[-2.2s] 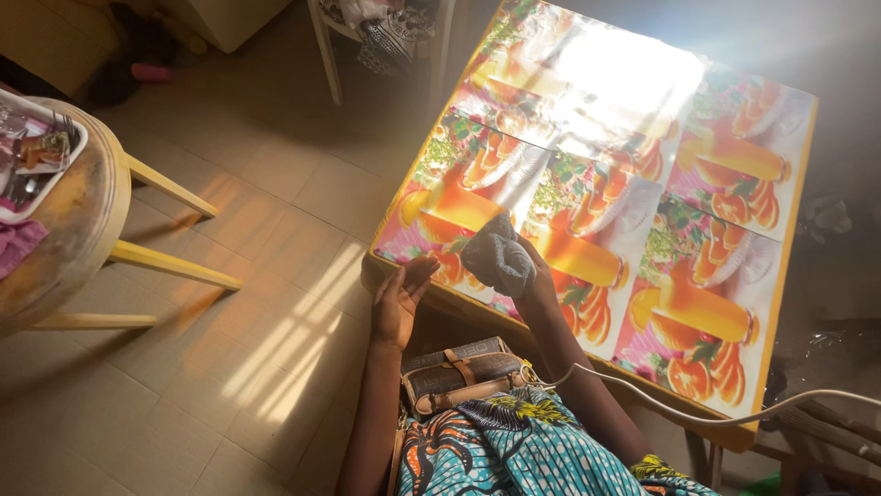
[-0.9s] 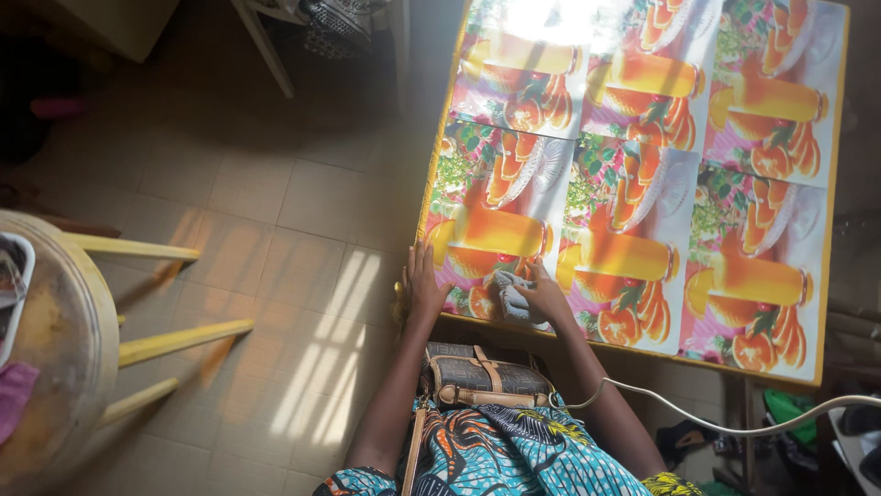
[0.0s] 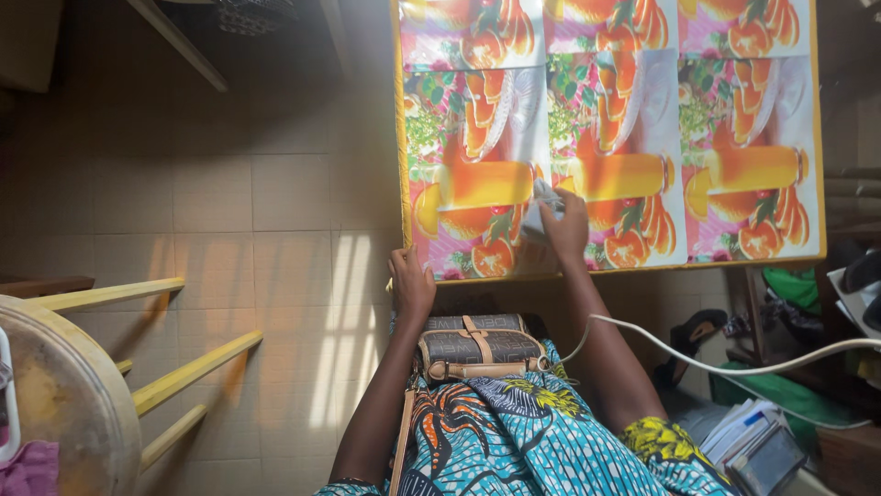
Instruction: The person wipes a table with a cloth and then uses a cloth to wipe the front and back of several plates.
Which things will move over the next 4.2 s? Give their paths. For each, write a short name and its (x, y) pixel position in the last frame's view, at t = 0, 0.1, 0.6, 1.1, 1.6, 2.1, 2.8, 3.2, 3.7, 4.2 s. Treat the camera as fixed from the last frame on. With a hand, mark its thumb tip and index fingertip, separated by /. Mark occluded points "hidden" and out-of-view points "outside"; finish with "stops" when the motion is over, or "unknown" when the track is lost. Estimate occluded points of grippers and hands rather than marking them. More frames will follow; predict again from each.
grey cloth: (541, 211) (514, 217) (596, 238) (544, 225) (707, 255) (750, 288) (635, 282) (483, 322) (321, 443) (261, 453)
left hand: (430, 270)/(414, 243) (434, 271)/(417, 244) (446, 271)/(427, 241) (541, 266)/(534, 232) (612, 276)/(615, 253) (615, 292)/(609, 270) (605, 285)/(603, 265) (420, 324)/(416, 317) (284, 451)/(256, 433) (267, 467)/(239, 463)
right hand: (541, 204)/(557, 189) (511, 214)/(522, 195) (583, 251)/(592, 231) (540, 255)/(538, 236) (697, 266)/(715, 250) (740, 294)/(755, 275) (689, 272)/(682, 259) (537, 305)/(518, 305) (315, 414)/(314, 414) (255, 395)/(260, 381)

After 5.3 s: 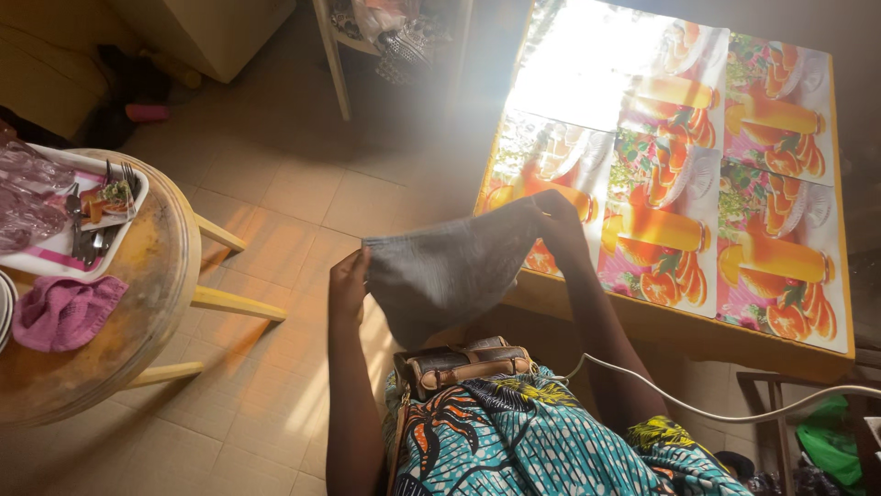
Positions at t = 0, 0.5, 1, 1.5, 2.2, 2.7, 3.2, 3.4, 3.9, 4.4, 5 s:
grey cloth: (447, 273) (461, 226) (458, 262) (451, 249) (450, 246) (477, 268) (465, 247) (397, 270) (359, 324) (374, 306) (473, 321)
left hand: (368, 251)/(385, 251) (459, 245)/(457, 232) (438, 258)/(446, 250) (406, 248)/(416, 239) (427, 275)/(419, 234) (439, 266)/(437, 264) (425, 262)/(427, 261) (389, 277)/(413, 269) (340, 327)/(348, 313) (340, 312)/(348, 292) (475, 329)/(478, 313)
right hand: (527, 206)/(525, 205) (469, 236)/(455, 232) (494, 239)/(486, 219) (491, 246)/(485, 240) (488, 251)/(483, 226) (512, 239)/(503, 230) (479, 235)/(478, 225) (431, 268)/(425, 263) (387, 306)/(373, 298) (408, 299)/(397, 288) (509, 352)/(505, 318)

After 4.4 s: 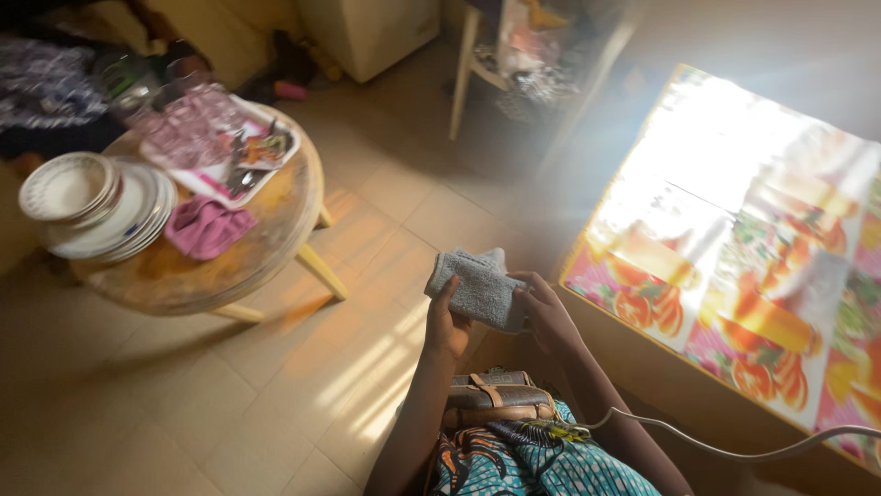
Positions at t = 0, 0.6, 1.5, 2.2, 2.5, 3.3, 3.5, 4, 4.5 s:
grey cloth: (478, 288) (575, 335) (521, 402) (310, 357) (296, 325) (263, 230) (260, 230) (309, 226) (284, 203)
left hand: (455, 280)/(459, 268) (573, 340)/(578, 327) (518, 421)/(519, 377) (305, 373)/(309, 340) (275, 320)/(277, 308) (267, 231)/(259, 224) (256, 226)/(255, 224) (261, 249)/(273, 248) (278, 232)/(296, 242)
right hand: (518, 290)/(508, 278) (607, 370)/(611, 338) (521, 409)/(512, 394) (341, 353)/(335, 325) (326, 304)/(322, 287) (263, 223)/(255, 201) (271, 249)/(260, 212) (318, 241)/(319, 236) (256, 237)/(254, 216)

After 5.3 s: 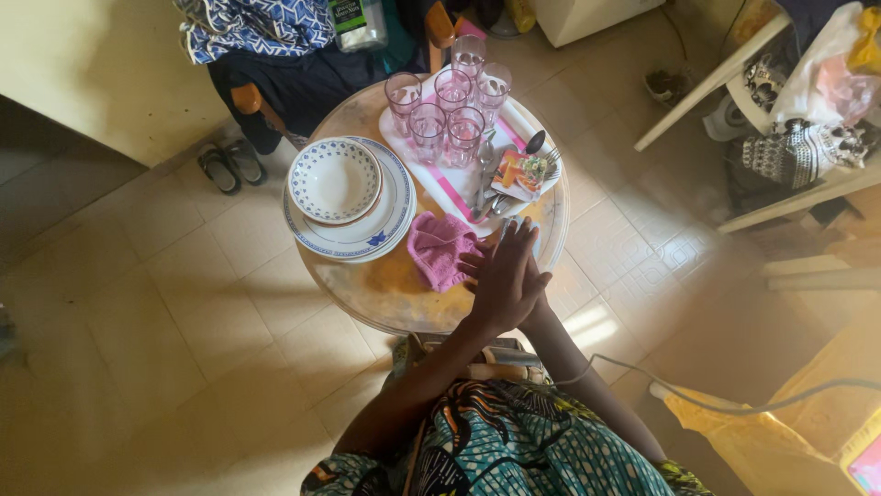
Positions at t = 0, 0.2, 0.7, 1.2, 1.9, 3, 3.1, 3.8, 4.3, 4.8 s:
pink cloth: (442, 249) (442, 249) (458, 247) (459, 253) (511, 205) stops
stack of white patterned bowls: (335, 180) (335, 180) (335, 180) (335, 180) (335, 180) (335, 180) (336, 181) (329, 178) (348, 191) (377, 230)
left hand: (548, 267)/(530, 225) (567, 289)/(560, 234) (454, 274)/(425, 257) (448, 269)/(451, 262) (449, 279)/(462, 281) (325, 217)/(297, 191) (329, 211)/(302, 182) (338, 216)/(309, 175) (350, 212)/(335, 190) (368, 251)/(354, 227)
right hand: (502, 274)/(522, 235) (587, 222)/(521, 215) (490, 251)/(489, 243) (474, 261)/(468, 252) (518, 276)/(509, 269) (426, 223)/(426, 219) (413, 218)/(426, 208) (391, 218)/(412, 202) (401, 222)/(416, 211) (423, 256)/(429, 249)

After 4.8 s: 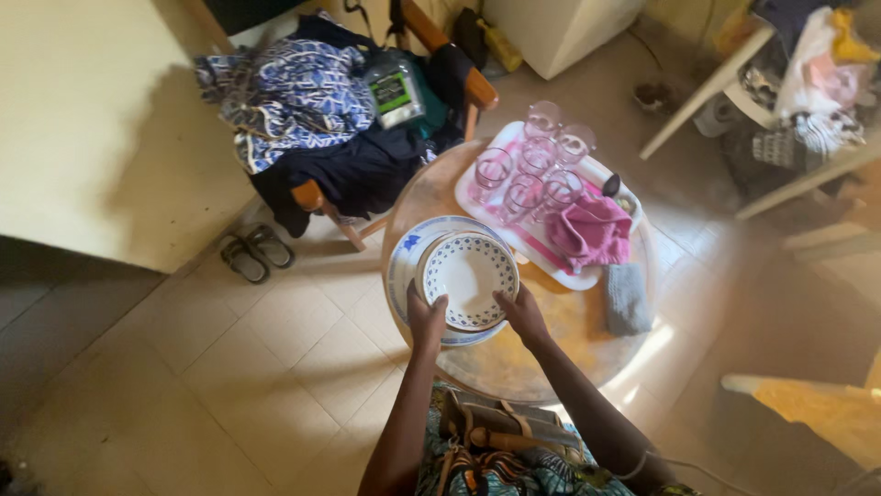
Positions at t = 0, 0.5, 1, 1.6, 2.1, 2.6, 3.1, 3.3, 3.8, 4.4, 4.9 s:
grey cloth: (626, 299) (626, 299) (626, 299) (626, 299) (584, 301) (623, 331) (581, 332) (535, 325) (485, 290) (490, 268) (557, 349)
stack of white patterned bowls: (469, 281) (548, 322) (535, 328) (530, 330) (537, 326) stops
white plate with blue rim: (445, 277) (445, 277) (445, 277) (445, 277) (445, 277) (445, 277) (445, 277) (445, 277) (443, 264) (438, 261) (491, 309)
left hand: (446, 298)/(424, 276) (516, 330)/(501, 308) (510, 343)/(495, 321) (513, 338)/(485, 308) (561, 337)/(545, 309) (582, 312)/(571, 314) (557, 323)/(553, 300) (510, 312)/(498, 302) (403, 293)/(385, 285) (395, 289)/(382, 280) (426, 305)/(425, 297)
right hand: (497, 292)/(498, 283) (569, 340)/(566, 337) (559, 343)/(560, 332) (585, 334)/(578, 327) (572, 316)/(590, 311) (621, 341)/(611, 325) (568, 349)/(583, 299) (528, 336)/(529, 313) (493, 292)/(493, 281) (493, 276)/(495, 264) (554, 352)/(564, 336)

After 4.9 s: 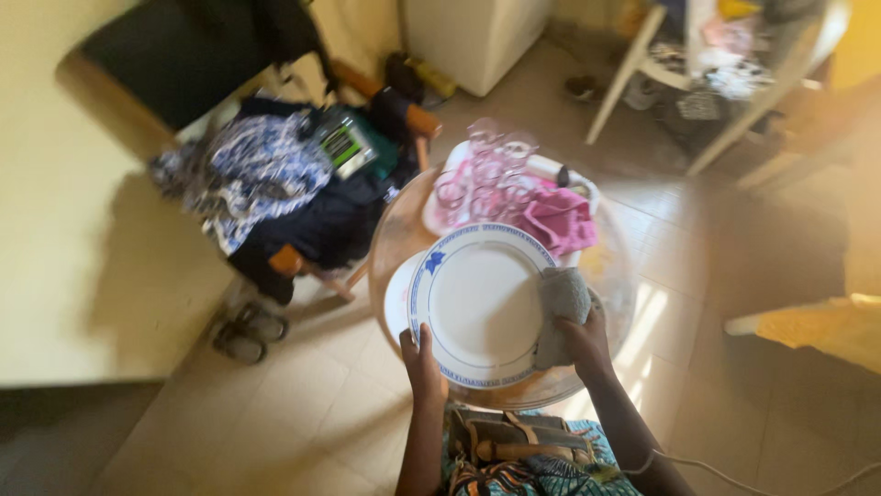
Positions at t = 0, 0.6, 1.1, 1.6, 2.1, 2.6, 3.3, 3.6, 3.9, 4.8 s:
grey cloth: (560, 314) (759, 440) outside outside outside outside outside outside outside outside
white plate with blue rim: (486, 304) (712, 397) outside outside outside outside outside outside outside outside
left hand: (425, 328)/(422, 321) (591, 347)/(597, 340) (850, 453)/(844, 451) outside outside outside outside outside outside outside
right hand: (559, 320)/(561, 302) (741, 439)/(744, 415) outside outside outside outside outside outside outside outside

